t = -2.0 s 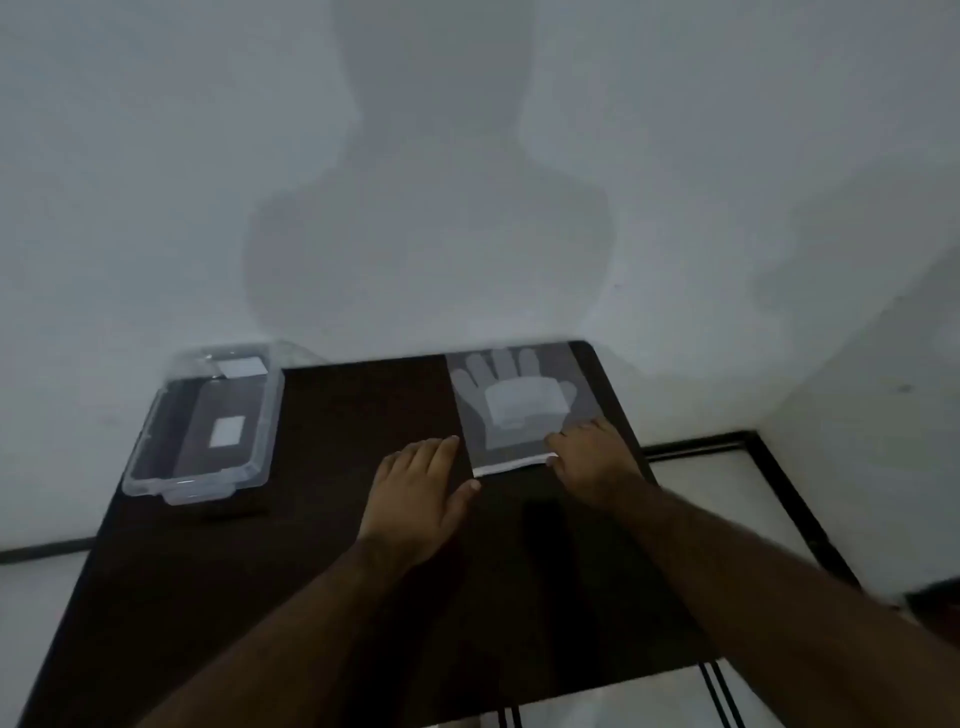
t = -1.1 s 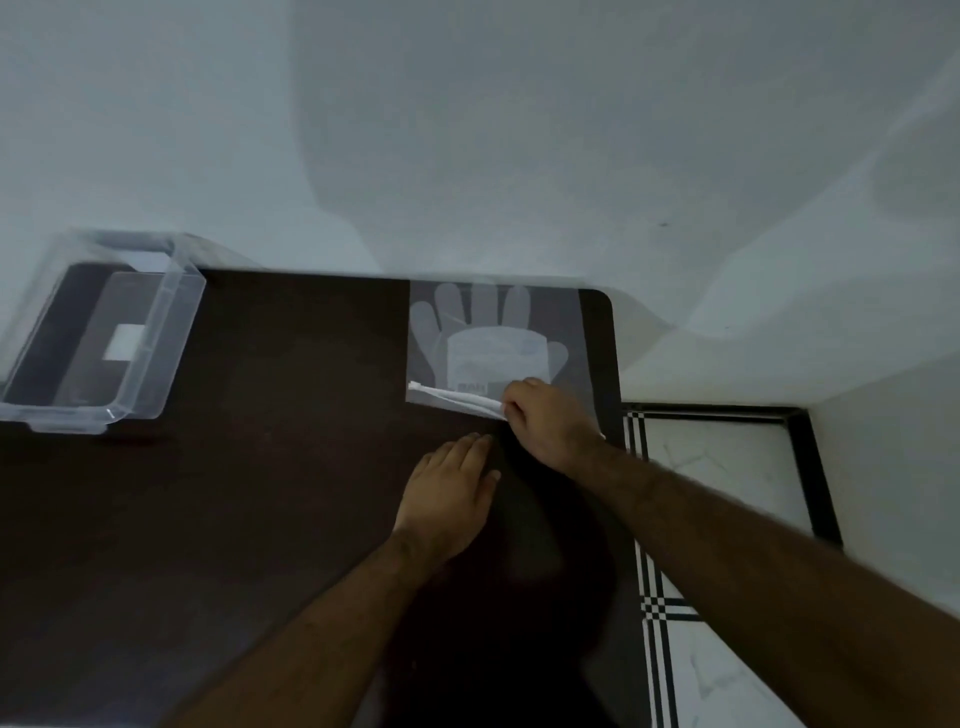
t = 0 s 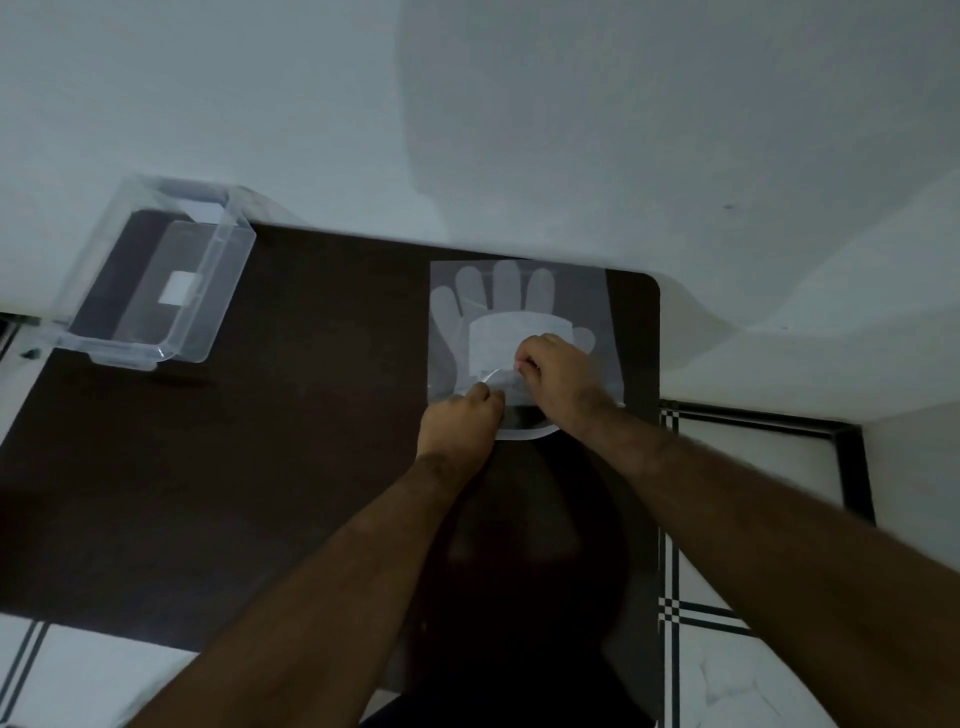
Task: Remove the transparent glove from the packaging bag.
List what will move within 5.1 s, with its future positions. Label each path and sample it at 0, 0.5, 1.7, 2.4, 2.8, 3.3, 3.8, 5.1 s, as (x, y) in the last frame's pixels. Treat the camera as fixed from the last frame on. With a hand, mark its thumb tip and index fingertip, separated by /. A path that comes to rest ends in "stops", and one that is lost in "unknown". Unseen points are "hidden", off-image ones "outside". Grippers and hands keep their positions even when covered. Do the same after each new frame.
transparent plastic glove: (502, 335) (501, 336) (485, 351) (501, 472) (480, 519) (456, 551) (450, 538) (459, 543)
left hand: (495, 413)/(493, 404) (502, 408)/(502, 402) (490, 427)/(492, 412) (465, 558)/(469, 539) (427, 613)/(434, 598) (387, 665)/(393, 647) (377, 688)/(381, 653) (288, 612)/(300, 584)
right hand: (522, 361)/(521, 368) (525, 357)/(521, 362) (493, 344)/(500, 314) (507, 357)/(508, 309) (482, 439)/(497, 424) (441, 523)/(461, 481) (417, 653)/(443, 621) (333, 608)/(342, 608)

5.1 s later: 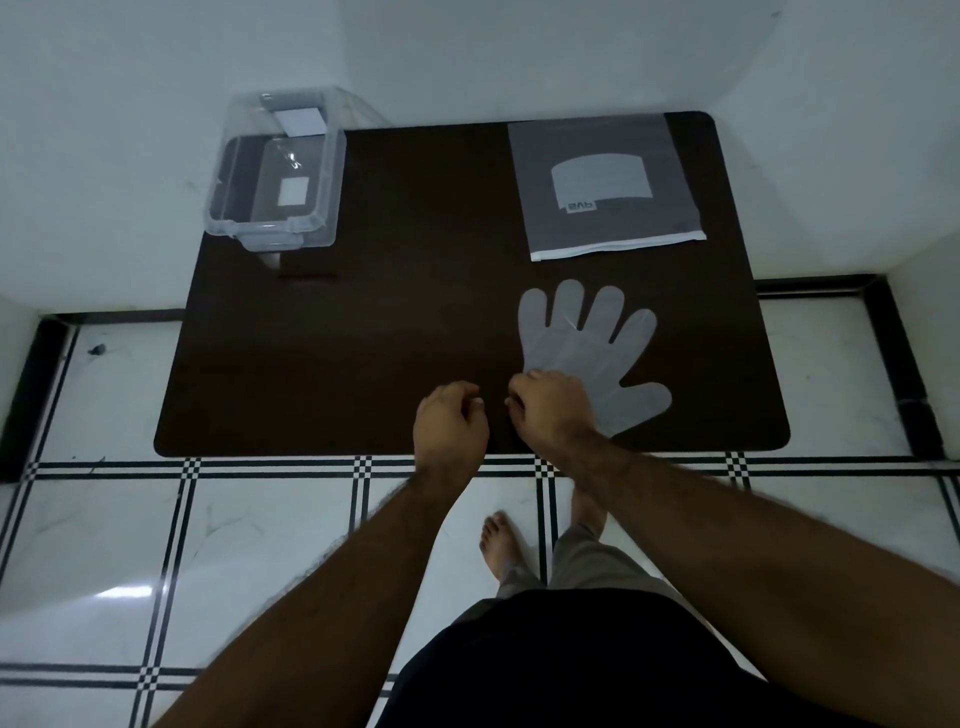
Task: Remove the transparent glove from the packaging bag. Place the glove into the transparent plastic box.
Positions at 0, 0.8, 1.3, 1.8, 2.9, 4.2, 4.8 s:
transparent plastic glove: (582, 360) (581, 356) (580, 355) (579, 353) (618, 346) (777, 109) (654, 38)
left hand: (473, 401)/(474, 385) (531, 393)/(528, 389) (532, 400)/(537, 386) (508, 382)/(507, 365) (573, 408)/(569, 393) (769, 74)/outside outside
right hand: (508, 394)/(513, 398) (544, 388)/(540, 390) (544, 392)/(537, 390) (559, 383)/(553, 387) (657, 333)/(657, 326) outside (719, 23)/outside

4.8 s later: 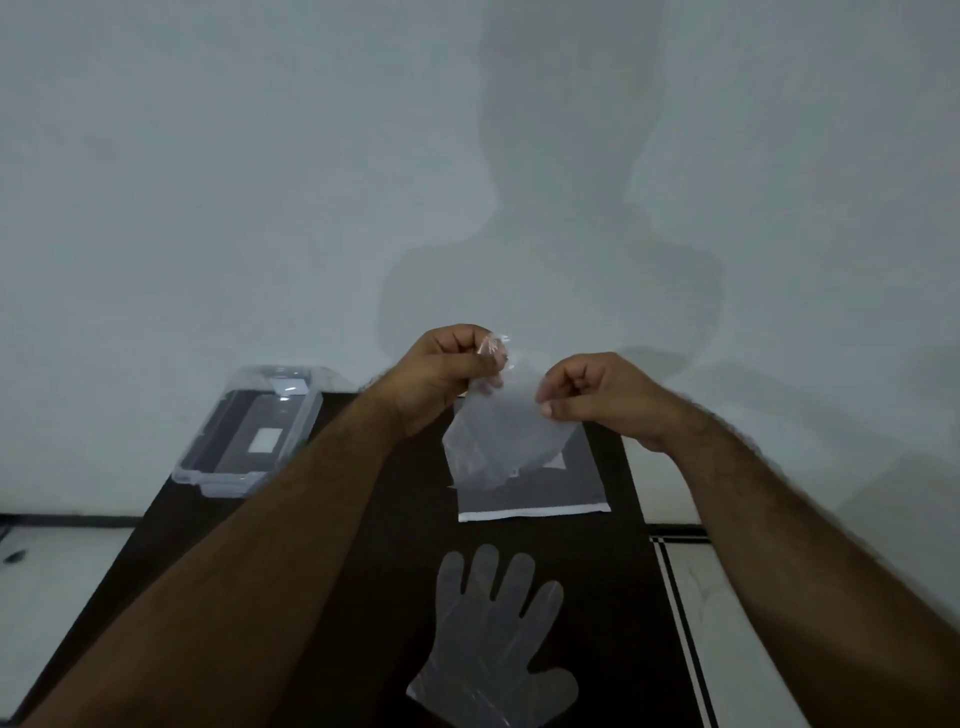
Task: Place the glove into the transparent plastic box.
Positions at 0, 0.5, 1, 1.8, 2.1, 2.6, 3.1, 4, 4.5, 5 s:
transparent plastic glove: (504, 420) (346, 386) (227, 353) (207, 336) (228, 358) (257, 401) (263, 423) (263, 427) stops
left hand: (505, 365)/(503, 360) (292, 337)/(293, 342) (191, 308)/(196, 310) (162, 321)/(168, 322) (188, 379)/(196, 376) (222, 441)/(235, 438) (225, 458)/(244, 457) (228, 469)/(228, 474) (227, 454)/(232, 463) (273, 542)/(284, 546)
right hand: (546, 414)/(541, 399) (377, 350)/(373, 344) (258, 295)/(254, 291) (222, 328)/(223, 325) (243, 393)/(244, 389) (247, 442)/(256, 443) (249, 469)/(265, 460) (270, 457)/(274, 448) (268, 454)/(268, 447) (353, 556)/(352, 548)

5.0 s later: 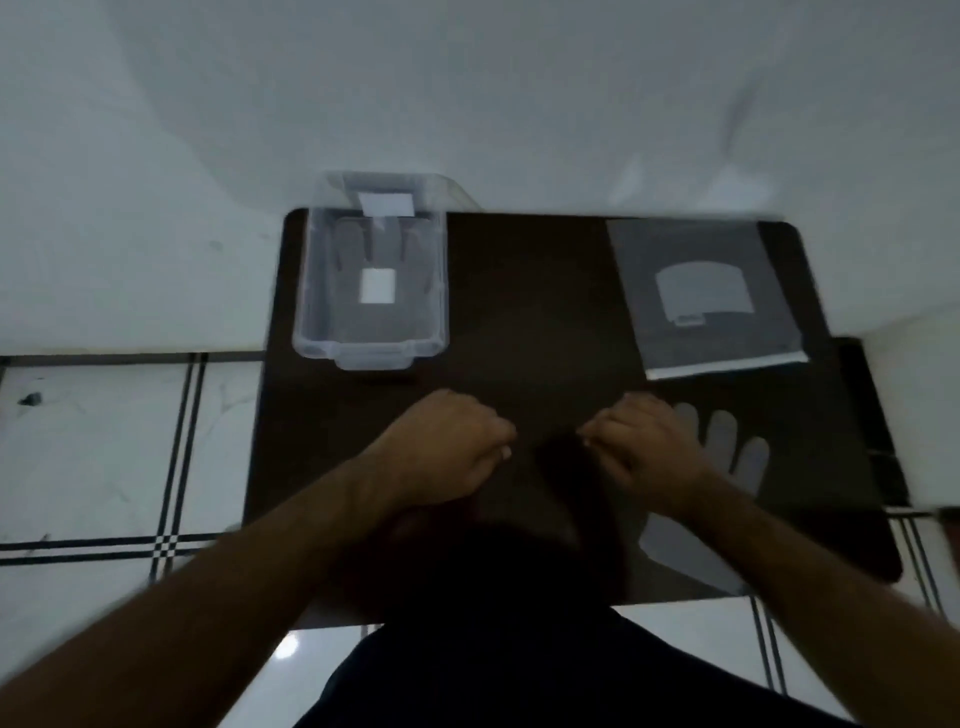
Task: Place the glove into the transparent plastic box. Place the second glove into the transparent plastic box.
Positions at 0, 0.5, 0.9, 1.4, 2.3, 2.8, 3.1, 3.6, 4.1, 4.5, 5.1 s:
transparent plastic glove: (708, 503) (683, 493) (691, 509) (682, 467) (375, 179) (354, 138) (356, 163) (375, 235) (380, 279) (382, 283) (385, 285)
left hand: (510, 445)/(509, 442) (675, 581)/(661, 532) (705, 639)/(682, 554) (646, 479)/(667, 477) (289, 98)/(293, 111) (239, 52)/(254, 68) (277, 165)/(282, 183) (325, 258)/(325, 260) (339, 299)/(341, 298) (338, 315)/(343, 310) (348, 325)/(342, 323)
right hand: (596, 448)/(582, 436) (732, 648)/(707, 571) (733, 604)/(726, 591) (764, 460)/(756, 447) (389, 67)/(378, 55) (381, 57)/(372, 44) (385, 166)/(373, 157) (398, 266)/(398, 271) (402, 311)/(384, 299) (400, 330)/(400, 319) (417, 318)/(397, 300)

